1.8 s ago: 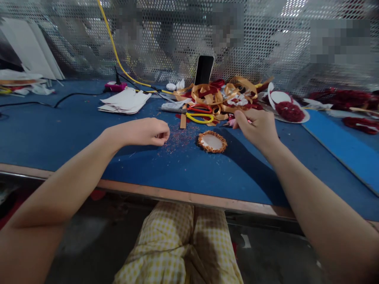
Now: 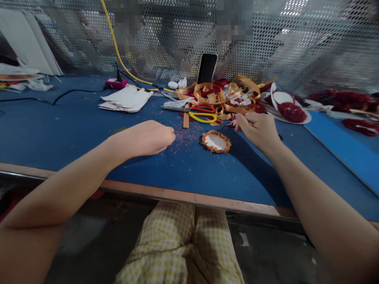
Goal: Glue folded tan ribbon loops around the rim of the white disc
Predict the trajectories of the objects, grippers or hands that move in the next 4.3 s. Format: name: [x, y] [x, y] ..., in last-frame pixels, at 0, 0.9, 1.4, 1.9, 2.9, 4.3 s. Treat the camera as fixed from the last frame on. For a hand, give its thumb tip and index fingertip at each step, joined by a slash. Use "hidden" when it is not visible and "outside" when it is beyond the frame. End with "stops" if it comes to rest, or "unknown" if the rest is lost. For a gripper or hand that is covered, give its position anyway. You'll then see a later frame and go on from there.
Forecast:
right hand: [233, 116]/[236, 131] [234, 115]/[237, 131] [234, 115]/[238, 131] [232, 115]/[236, 132] [232, 115]/[232, 130] [227, 115]/[224, 131]

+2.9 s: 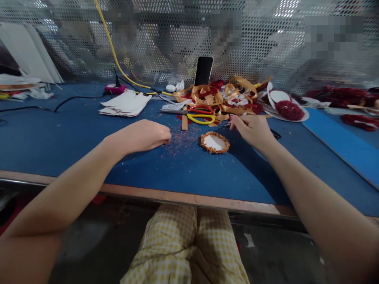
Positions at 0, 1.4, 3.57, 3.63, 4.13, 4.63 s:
right hand: [229, 116]/[231, 130] [225, 116]/[222, 132] [271, 97]/[246, 124] stops

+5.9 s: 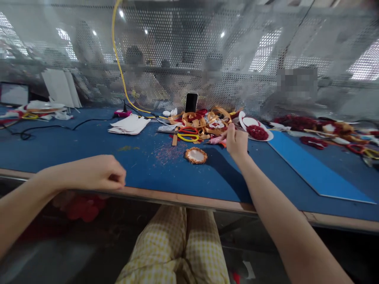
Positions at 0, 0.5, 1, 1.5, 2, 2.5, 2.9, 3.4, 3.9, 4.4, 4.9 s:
white disc with tan ribbon rim: [196, 155] [196, 155] [196, 155] [196, 155] [195, 155] [192, 167] stops
pink glue gun: [218, 140] [218, 140] [221, 134] [220, 133] [220, 133] [220, 133] [220, 132] [221, 132] [212, 135] [209, 138] [209, 138]
small tan ribbon piece: hidden hidden hidden hidden hidden hidden [202, 138] [201, 146] [195, 153] stops
left hand: [121, 183]/[117, 191] [144, 158]/[152, 162] [190, 141]/[191, 139] [194, 144]/[191, 142] [191, 144]/[198, 148] [196, 146]/[195, 144] [200, 143]/[197, 142] [199, 145]/[198, 147] [182, 144]/[189, 146] [186, 148]/[191, 152] [187, 152]/[196, 157]
right hand: [229, 122]/[221, 140] [219, 144]/[225, 143] [221, 139]/[227, 138] [221, 138]/[225, 140] [220, 138]/[224, 139] [220, 138]/[224, 140] [220, 138]/[225, 138] [219, 137]/[224, 139] [216, 144]/[215, 138] stops

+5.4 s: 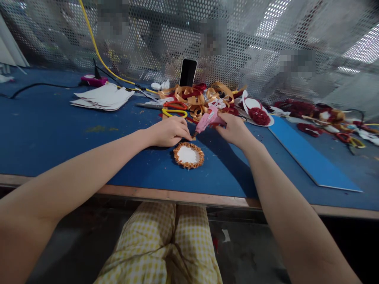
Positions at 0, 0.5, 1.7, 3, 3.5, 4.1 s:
pink glue gun: [209, 119] [205, 115] [226, 123] stops
small tan ribbon piece: [192, 138] [192, 138] [193, 137] [196, 138] [194, 135] [197, 131]
left hand: [181, 135]/[192, 143] [181, 135]/[191, 142] [185, 130]/[189, 132] [191, 139]/[188, 139] [189, 134]/[188, 136] [192, 124]/[190, 130]
right hand: [215, 127]/[213, 124] [216, 117]/[207, 107] [194, 140]/[194, 141] [201, 141]/[195, 144] [203, 134]/[198, 133] [201, 132]/[197, 131]

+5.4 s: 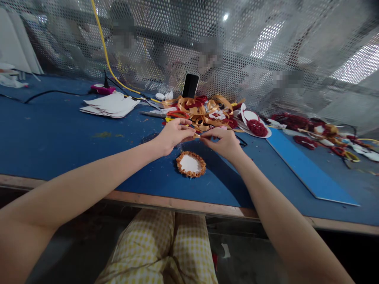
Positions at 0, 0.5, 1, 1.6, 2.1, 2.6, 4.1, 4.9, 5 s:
small tan ribbon piece: [197, 136] [197, 138] [198, 136] [196, 137] [202, 129] [204, 130] [199, 133] stops
left hand: [194, 134]/[191, 125] [194, 138]/[194, 129] [195, 138]/[192, 126] [194, 138]/[192, 127] [204, 137]/[202, 132] [205, 135]/[202, 132] [194, 139]/[201, 138] [200, 138]/[195, 136] [200, 138]/[195, 137]
right hand: [201, 139]/[199, 137] [204, 129]/[201, 129] [200, 137]/[198, 137] [198, 139]/[197, 137] [205, 134]/[203, 134] [205, 134]/[204, 134] [202, 135]/[201, 139] [199, 136]/[197, 138] [199, 136]/[198, 138]

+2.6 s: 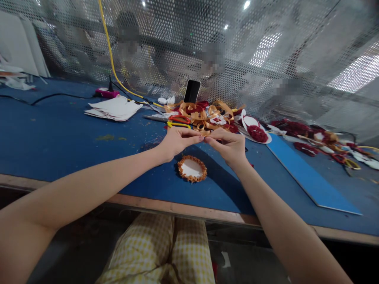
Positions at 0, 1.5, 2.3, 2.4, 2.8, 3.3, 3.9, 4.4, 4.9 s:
small tan ribbon piece: [205, 135] [200, 138] [199, 140] [199, 140] [200, 138] [200, 139] [200, 134] [199, 139] [200, 139]
left hand: [206, 140]/[203, 137] [195, 144]/[202, 143] [201, 142]/[196, 141] [201, 143]/[197, 142] [205, 137]/[198, 140] [206, 138]/[197, 144] [201, 135]/[195, 140] [203, 142]/[196, 144] [202, 143]/[197, 145]
right hand: [206, 139]/[206, 139] [203, 140]/[202, 144] [200, 141]/[199, 142] [200, 141]/[199, 143] [200, 141]/[202, 142] [201, 142]/[199, 139] [204, 137]/[200, 134] [213, 130]/[209, 137] [209, 134]/[206, 138]

